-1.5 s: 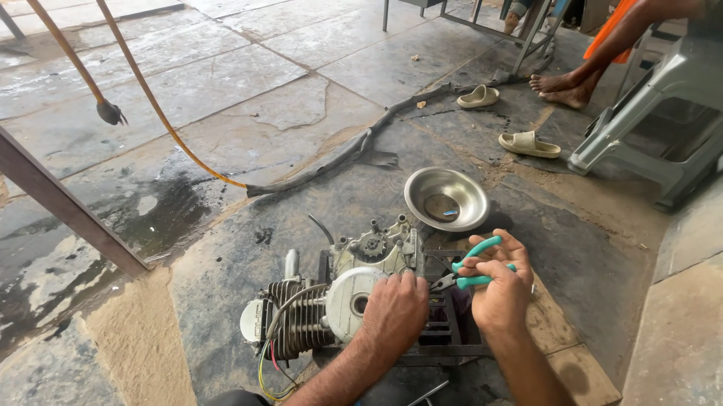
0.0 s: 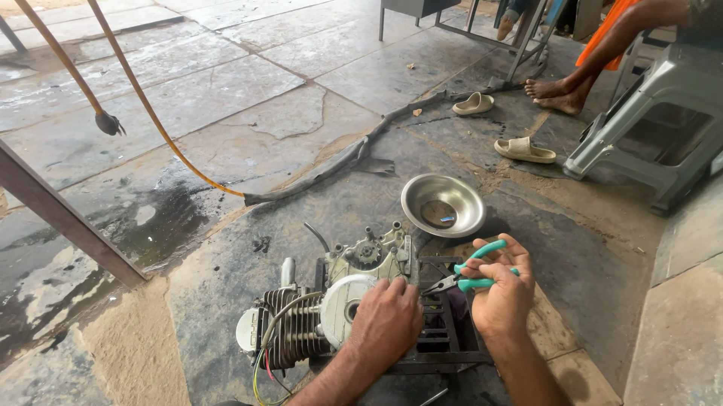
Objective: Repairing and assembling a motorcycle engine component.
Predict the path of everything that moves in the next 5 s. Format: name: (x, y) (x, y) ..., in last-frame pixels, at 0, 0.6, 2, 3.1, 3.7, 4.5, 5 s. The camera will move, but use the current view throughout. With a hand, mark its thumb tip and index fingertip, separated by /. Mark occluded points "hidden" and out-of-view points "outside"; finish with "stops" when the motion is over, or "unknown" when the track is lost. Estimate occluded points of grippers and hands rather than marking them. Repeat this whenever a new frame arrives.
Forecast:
left hand: (417, 306)/(406, 302) (405, 309)/(402, 305) (419, 313)/(408, 306) (421, 305)/(406, 307) (404, 307)/(402, 307) (397, 296)/(402, 292) (399, 300)/(405, 293)

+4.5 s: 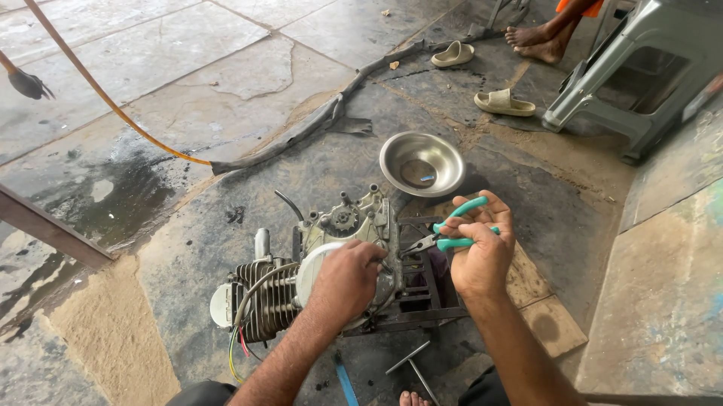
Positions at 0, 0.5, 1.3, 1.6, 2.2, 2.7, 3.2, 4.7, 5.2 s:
teal-handled pliers: (444, 233) (444, 235) (444, 236) (443, 236) (444, 235) (428, 207) (398, 196) (391, 195) (384, 190)
left hand: (376, 263)/(381, 260) (378, 267)/(384, 260) (382, 273)/(389, 256) (386, 271)/(385, 261) (386, 269)/(381, 263) (350, 226)/(351, 217) (370, 226)/(380, 214) (391, 199)/(395, 186) (390, 189)/(390, 178)
right hand: (465, 227)/(481, 194) (463, 228)/(481, 193) (463, 230)/(480, 194) (463, 229)/(479, 194) (462, 229)/(479, 195) (445, 213)/(474, 165) (406, 201)/(424, 146) (401, 166)/(400, 151) (381, 186)/(409, 138)

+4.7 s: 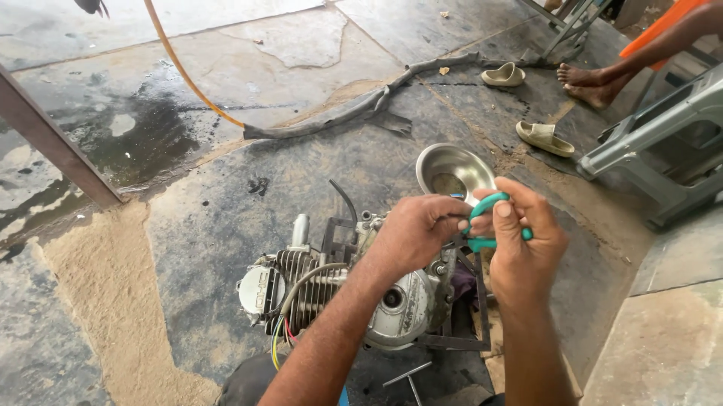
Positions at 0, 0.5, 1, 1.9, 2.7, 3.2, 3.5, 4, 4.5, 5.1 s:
teal-handled pliers: (479, 226) (472, 219) (463, 221) (463, 217) (458, 221) (458, 220) (458, 223) (452, 225) (454, 226) (467, 224)
left hand: (470, 227)/(474, 214) (473, 217)/(474, 205) (466, 221)/(476, 202) (460, 218)/(467, 200) (459, 223)/(467, 203) (461, 223)/(470, 203) (461, 222)/(471, 204) (458, 242)/(452, 232) (459, 240)/(451, 230) (458, 234)/(449, 226)
right hand: (502, 201)/(502, 184) (475, 215)/(514, 172) (471, 211)/(517, 179) (485, 211)/(503, 167) (464, 214)/(508, 178) (464, 213)/(514, 178) (466, 213)/(517, 180) (462, 224)/(455, 206) (449, 228)/(479, 177) (455, 219)/(484, 177)

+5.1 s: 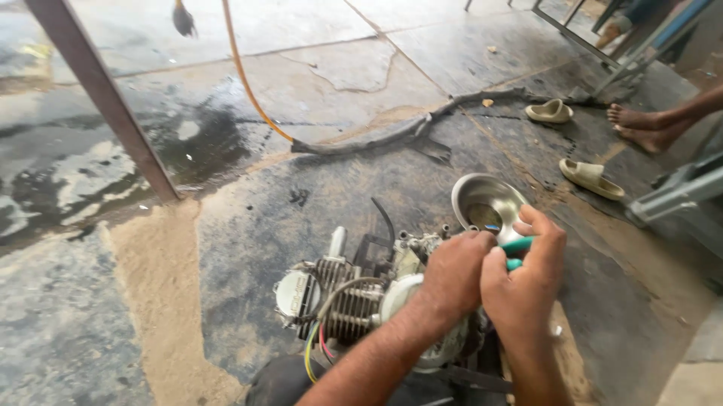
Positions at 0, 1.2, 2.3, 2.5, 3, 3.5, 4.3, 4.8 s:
left hand: (499, 262)/(490, 253) (511, 264)/(516, 255) (507, 241)/(510, 229) (508, 241)/(511, 229) (509, 243)/(507, 235) (508, 279)/(501, 259) (505, 244)/(504, 233) (515, 269)/(507, 255)
right hand: (498, 247)/(531, 208) (518, 271)/(538, 214) (507, 247)/(548, 200) (507, 244)/(551, 200) (512, 239)/(547, 202) (548, 273)/(536, 260) (510, 244)/(534, 205) (575, 246)/(542, 238)

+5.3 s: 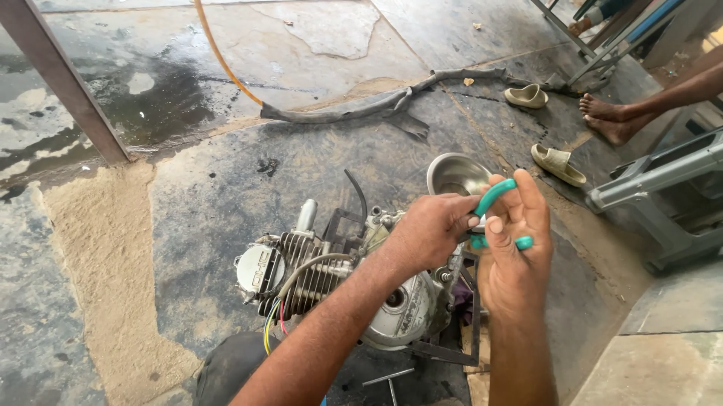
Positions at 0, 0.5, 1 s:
left hand: (480, 222)/(483, 209) (485, 227)/(500, 199) (486, 229)/(505, 201)
right hand: (494, 220)/(519, 174) (495, 216)/(537, 179) (491, 219)/(541, 185)

